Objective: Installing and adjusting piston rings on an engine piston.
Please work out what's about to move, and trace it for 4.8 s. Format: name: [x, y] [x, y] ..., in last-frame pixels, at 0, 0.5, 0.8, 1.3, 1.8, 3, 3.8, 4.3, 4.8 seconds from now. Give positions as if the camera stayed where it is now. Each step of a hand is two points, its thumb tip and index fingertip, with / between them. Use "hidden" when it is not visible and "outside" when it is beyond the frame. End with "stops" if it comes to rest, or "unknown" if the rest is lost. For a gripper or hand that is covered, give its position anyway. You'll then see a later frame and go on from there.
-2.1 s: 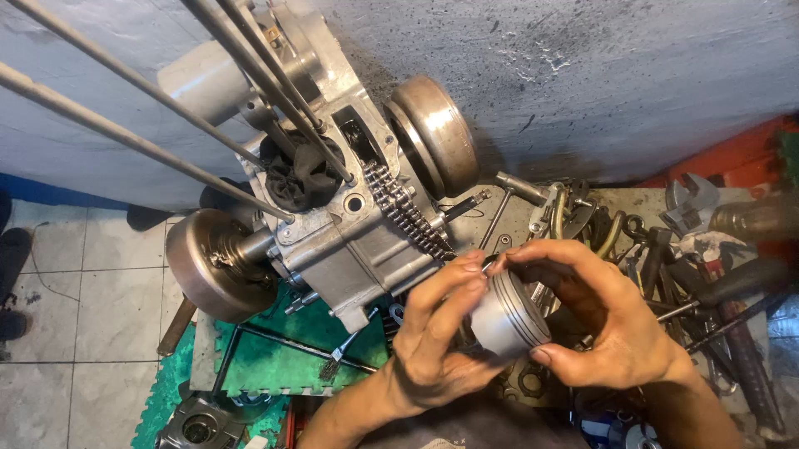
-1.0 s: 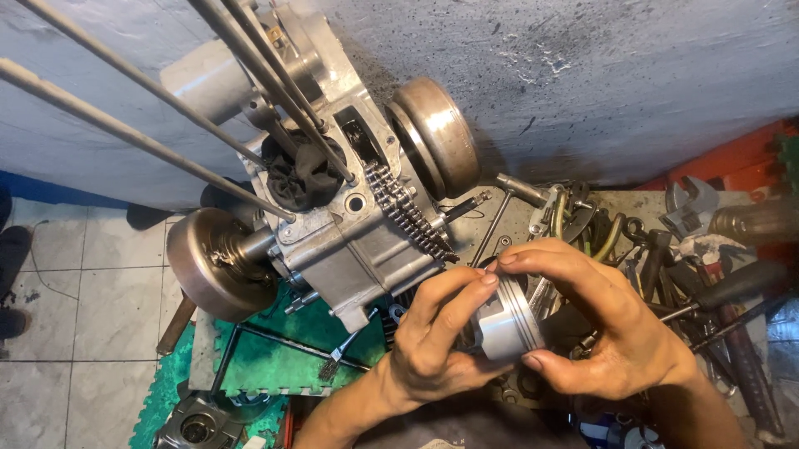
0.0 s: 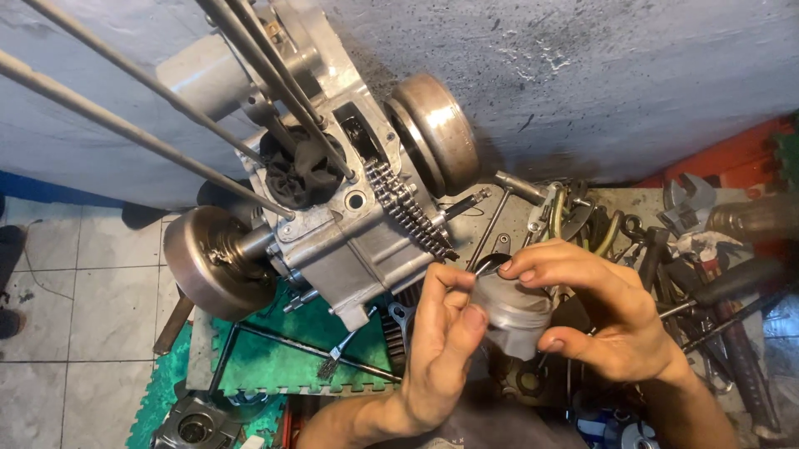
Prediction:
silver engine piston: [509, 312] [508, 307] [498, 308] [493, 303] [404, 349] [476, 338] [481, 294] stops
wavy oil ring expander: hidden hidden hidden hidden hidden [521, 220] [491, 294] [495, 301] [495, 300]
left hand: [475, 311]/[476, 287] [478, 315]/[470, 284] [497, 350]/[449, 270] [506, 361]/[456, 260] [424, 403]/[356, 310] [498, 379]/[457, 293] [506, 333]/[448, 274] [516, 345]/[448, 275] [521, 346]/[448, 284]
right hand: [543, 347]/[526, 278] [551, 328]/[528, 279] [555, 340]/[541, 264] [513, 344]/[584, 290] [538, 290]/[527, 264] [530, 188]/[531, 181] [540, 312]/[528, 289] [537, 321]/[534, 294] [527, 328]/[530, 316]

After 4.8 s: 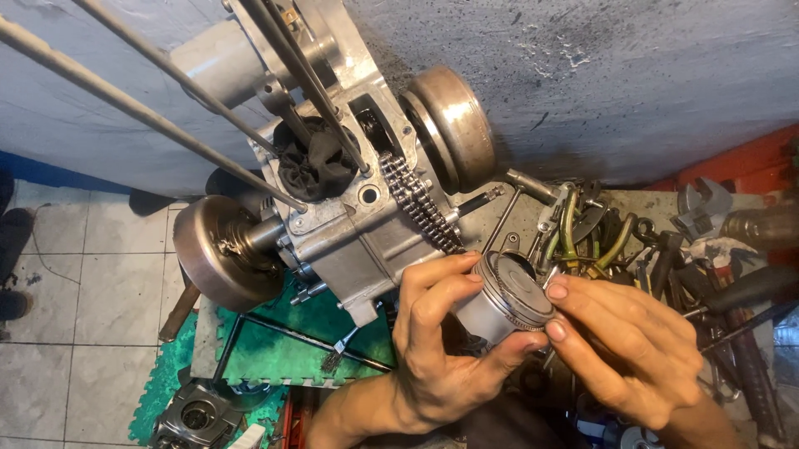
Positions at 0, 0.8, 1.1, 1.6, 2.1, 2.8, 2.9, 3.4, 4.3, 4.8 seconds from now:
silver engine piston: [506, 297] [507, 301] [510, 303] [508, 302] [510, 303] [501, 292] [502, 292] [499, 295] [505, 313] [507, 315]
left hand: [542, 346]/[470, 279] [549, 346]/[480, 305] [548, 351]/[491, 314] [541, 352]/[480, 301] [547, 351]/[484, 310] [533, 328]/[482, 295] [526, 325]/[486, 307] [527, 335]/[480, 329] [542, 354]/[470, 327] [541, 362]/[466, 307]
right hand: [546, 328]/[553, 316] [545, 328]/[569, 313] [549, 322]/[552, 328] [541, 333]/[550, 330] [541, 334]/[552, 330] [542, 323]/[540, 307] [544, 320]/[541, 306] [544, 338]/[538, 326] [541, 347]/[562, 335] [544, 351]/[569, 345]

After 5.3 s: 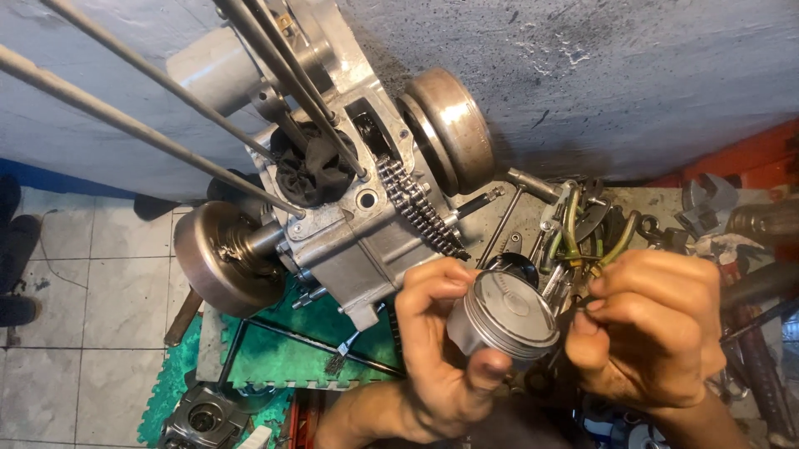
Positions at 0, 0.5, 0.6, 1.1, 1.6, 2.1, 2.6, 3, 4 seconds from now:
silver engine piston: [504, 318] [398, 383] [427, 383] [507, 368] [524, 328] [539, 311] [548, 268] [539, 282] [534, 288]
thin dark piston ring: hidden hidden hidden hidden hidden [583, 278] [554, 257] [545, 268] [544, 277]
left hand: [497, 363]/[453, 279] [386, 397]/[343, 359] [421, 389]/[375, 344] [456, 384]/[484, 309] [529, 364]/[505, 280] [557, 347]/[511, 261] [581, 291]/[520, 218] [582, 324]/[525, 238] [572, 329]/[520, 249]

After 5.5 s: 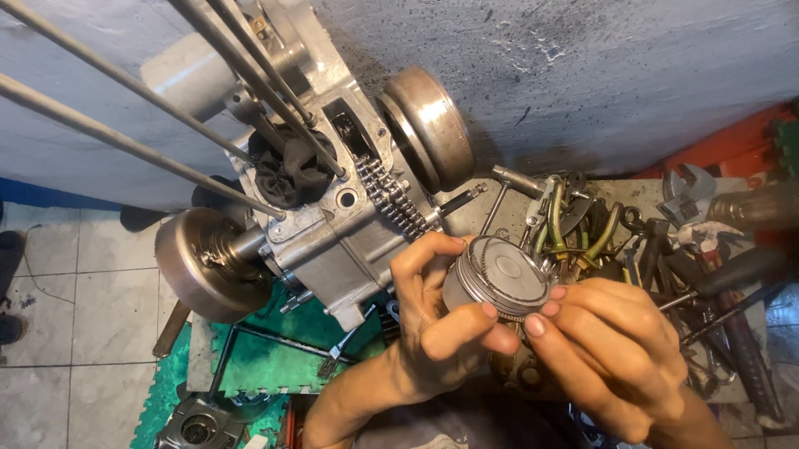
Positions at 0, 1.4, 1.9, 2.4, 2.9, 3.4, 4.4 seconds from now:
silver engine piston: [497, 281] [487, 279] [480, 289] [479, 283] [490, 299] [515, 328] [501, 248]
wavy oil ring expander: [499, 288] [487, 286] [480, 297] [479, 290] hidden hidden hidden
thin dark piston ring: [504, 273] [489, 270] [483, 283] [481, 277] [492, 298] [529, 328] [503, 233]
left hand: [521, 340]/[486, 307] [468, 309]/[440, 286] [464, 325]/[425, 285] [464, 323]/[425, 267] [449, 322]/[441, 260] [516, 384]/[453, 308] [500, 270]/[534, 258]
right hand: [528, 323]/[532, 314] [526, 297]/[549, 270] [522, 314]/[537, 304] [521, 307]/[537, 293] [517, 325]/[552, 305] [563, 294]/[551, 276] [550, 273]/[548, 234]

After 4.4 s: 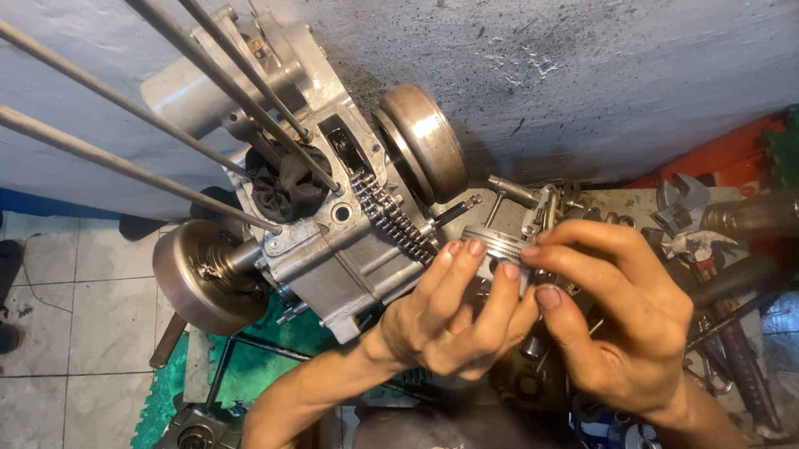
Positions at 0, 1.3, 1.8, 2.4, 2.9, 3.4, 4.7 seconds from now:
silver engine piston: [496, 258] [488, 262] [484, 278] [492, 288] [496, 294] [522, 286] [512, 285]
thin dark piston ring: [497, 243] [489, 256] [485, 266] [496, 276] [503, 282] [527, 278] [517, 269]
left hand: [495, 280]/[528, 268] [483, 264]/[495, 294] [505, 282]/[478, 294] [538, 306]/[456, 286] [542, 323]/[454, 275] [532, 306]/[499, 296] [539, 310]/[467, 268]
right hand: [543, 283]/[540, 245] [546, 290]/[536, 267] [543, 302]/[530, 274] [554, 311]/[580, 301] [564, 319]/[543, 270] [536, 314]/[538, 259] [544, 309]/[528, 255]

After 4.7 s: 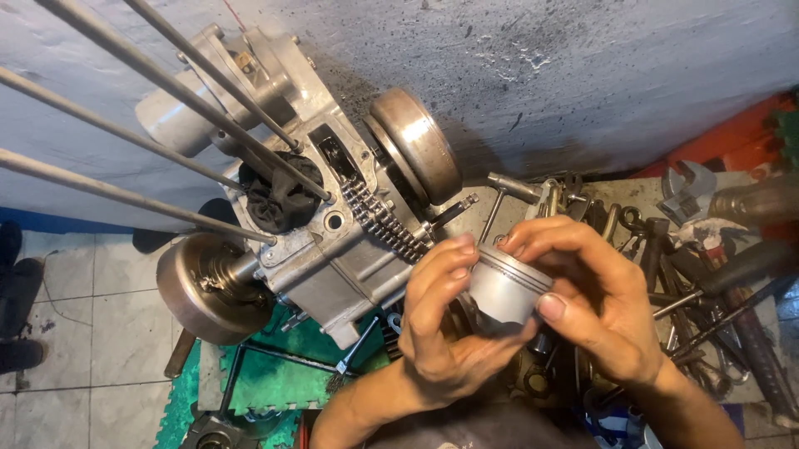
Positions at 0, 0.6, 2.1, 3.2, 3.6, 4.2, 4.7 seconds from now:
silver engine piston: [508, 287] [510, 297] [504, 297] [511, 301] [515, 314] [488, 313] [484, 316]
thin dark piston ring: [513, 271] [514, 281] [506, 289] [513, 294] [524, 311] [503, 308] [495, 305]
left hand: [537, 312]/[460, 273] [531, 309]/[481, 289] [494, 307]/[501, 324] [517, 323]/[517, 336] [521, 348]/[530, 373] [503, 361]/[464, 275] [512, 341]/[450, 289]
right hand: [542, 310]/[525, 255] [537, 297]/[533, 264] [537, 329]/[555, 309] [530, 345]/[535, 323] [551, 359]/[517, 252] [529, 360]/[523, 276] [524, 343]/[534, 301]

